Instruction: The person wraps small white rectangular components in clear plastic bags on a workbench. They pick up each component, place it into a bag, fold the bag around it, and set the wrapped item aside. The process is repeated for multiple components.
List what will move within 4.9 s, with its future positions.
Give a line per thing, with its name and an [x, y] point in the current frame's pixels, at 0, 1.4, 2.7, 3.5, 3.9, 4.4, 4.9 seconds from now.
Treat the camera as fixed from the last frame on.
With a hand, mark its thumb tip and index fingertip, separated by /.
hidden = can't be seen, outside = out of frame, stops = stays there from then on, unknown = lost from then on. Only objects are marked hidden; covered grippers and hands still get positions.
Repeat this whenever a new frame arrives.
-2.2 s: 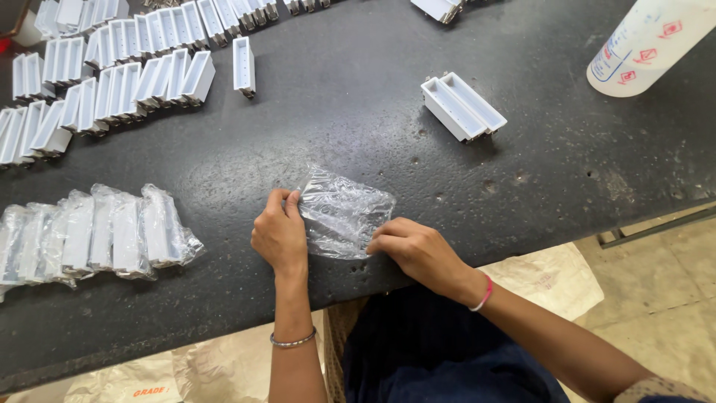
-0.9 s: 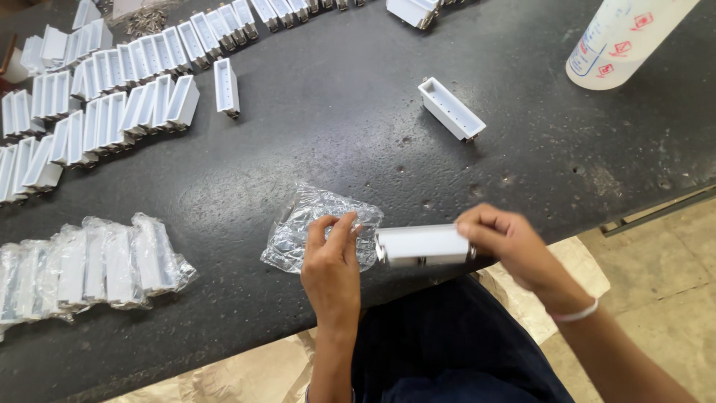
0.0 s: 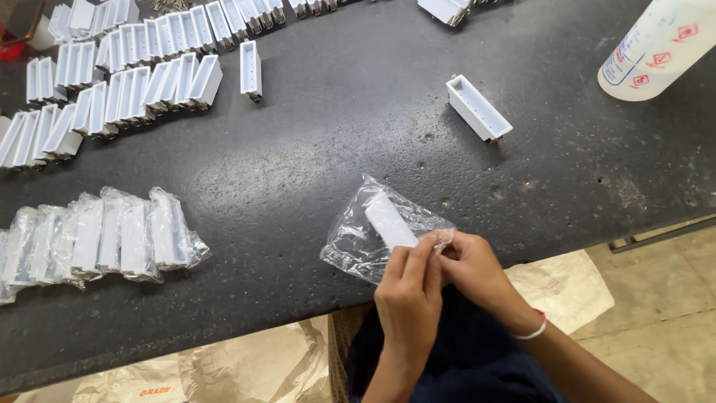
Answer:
white rectangular component: [393, 225] [366, 235] [408, 263] [444, 337] [440, 376] [440, 367] [443, 372]
clear plastic bag: [378, 232] [387, 230] [396, 239] [427, 337] [428, 376] [416, 370] [414, 371]
left hand: [434, 252]/[431, 236] [358, 216]/[336, 204] [366, 286]/[349, 275] [393, 312]/[386, 313] [412, 349]/[411, 321] [387, 337]/[379, 333] [396, 391]/[387, 342]
right hand: [425, 252]/[418, 245] [392, 260]/[384, 234] [431, 262]/[416, 232] [453, 325]/[418, 299] [459, 360]/[409, 322] [432, 334]/[411, 313] [432, 340]/[410, 320]

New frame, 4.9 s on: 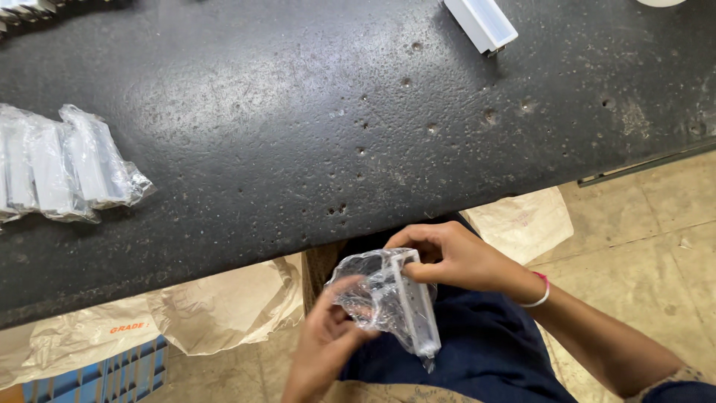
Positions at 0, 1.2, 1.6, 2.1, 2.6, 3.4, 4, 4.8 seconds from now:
white rectangular component: [416, 305] [424, 344] [435, 358] [441, 366] [447, 369] [437, 353] [440, 349] [443, 350]
clear plastic bag: [387, 302] [402, 324] [406, 336] [409, 343] [422, 351] [430, 338] [434, 339] [439, 347]
left hand: [368, 321]/[360, 276] [394, 307]/[387, 287] [407, 340]/[397, 312] [418, 346]/[408, 325] [419, 350]/[412, 332] [415, 322]/[401, 298] [422, 318]/[418, 293] [425, 318]/[406, 283]
right hand: [406, 273]/[384, 255] [412, 314]/[396, 289] [431, 339]/[413, 306] [439, 348]/[422, 322] [446, 338]/[434, 325] [427, 318]/[433, 311] [445, 325]/[432, 304] [436, 319]/[417, 315]

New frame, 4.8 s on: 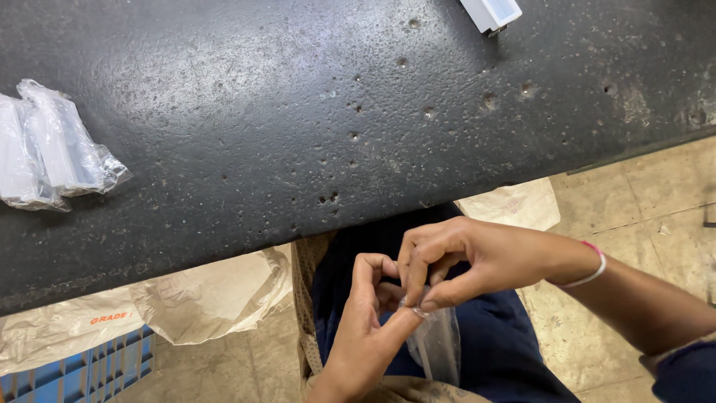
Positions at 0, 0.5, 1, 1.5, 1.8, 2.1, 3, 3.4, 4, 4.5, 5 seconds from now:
white rectangular component: [436, 341] [434, 341] [429, 342] [419, 339] [420, 339] [423, 338] [353, 245] [365, 179] [134, 113] [100, 106] [99, 97]
clear plastic bag: [433, 338] [430, 336] [427, 340] [416, 334] [418, 332] [419, 331] [345, 241] [359, 172] [136, 105] [103, 97] [103, 86]
left hand: [418, 309]/[399, 273] [412, 318]/[397, 269] [402, 311]/[386, 260] [385, 295]/[382, 256] [390, 299]/[399, 264] [392, 307]/[407, 268] [326, 228]/[320, 197] [347, 188]/[314, 147] [169, 117]/[102, 100] [116, 121]/[74, 93] [117, 99]/[86, 90]
right hand: [430, 311]/[411, 307] [432, 316]/[405, 301] [426, 315]/[410, 301] [423, 313]/[391, 293] [424, 314]/[397, 299] [421, 310]/[406, 299] [374, 258]/[367, 221] [376, 190]/[365, 157] [360, 187]/[349, 145] [359, 203]/[346, 177] [359, 207]/[347, 189]

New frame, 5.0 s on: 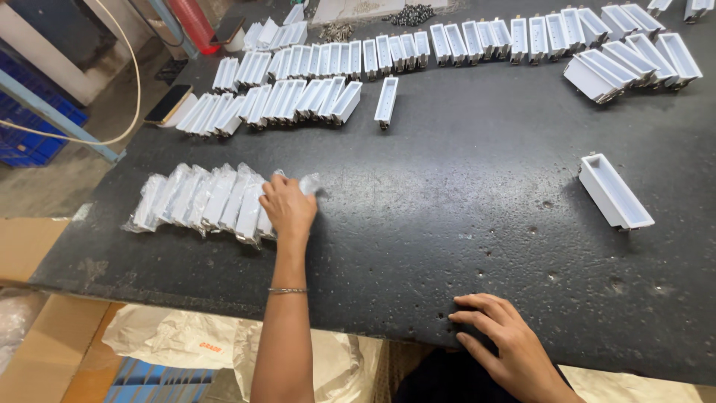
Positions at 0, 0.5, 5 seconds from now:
white rectangular component: [300, 193] [422, 223] hidden
clear plastic bag: [305, 187] [418, 213] hidden
left hand: [309, 196]/[295, 187] [418, 186]/[414, 174] unknown
right hand: [462, 340]/[455, 319] [482, 243]/[478, 224] unknown

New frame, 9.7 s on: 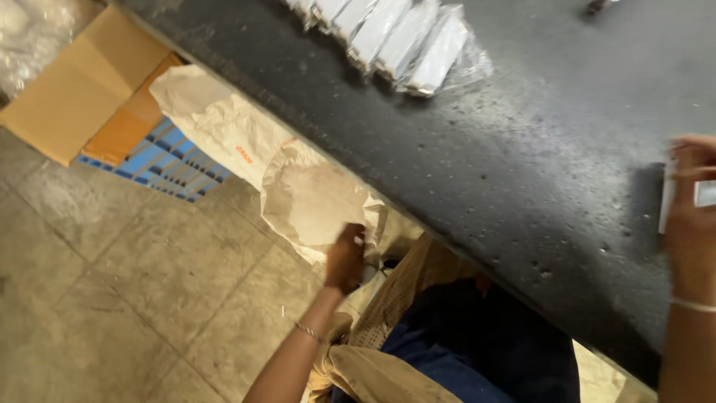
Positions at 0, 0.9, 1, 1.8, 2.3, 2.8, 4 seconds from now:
white rectangular component: [685, 193] [670, 203] stops
clear plastic bag: hidden hidden hidden [580, 120] outside outside [662, 100]
left hand: [368, 236]/[369, 226] [338, 201]/[330, 199] [320, 200]/[313, 197] [530, 77]/[536, 58] [627, 100]/[656, 73] [663, 115]/[688, 57] [631, 119]/[637, 106]
right hand: [617, 172]/[644, 142] [436, 245]/[431, 178] [438, 246]/[431, 180] [635, 147]/[639, 128] outside [671, 144]/[704, 122] [659, 150]/[670, 134]

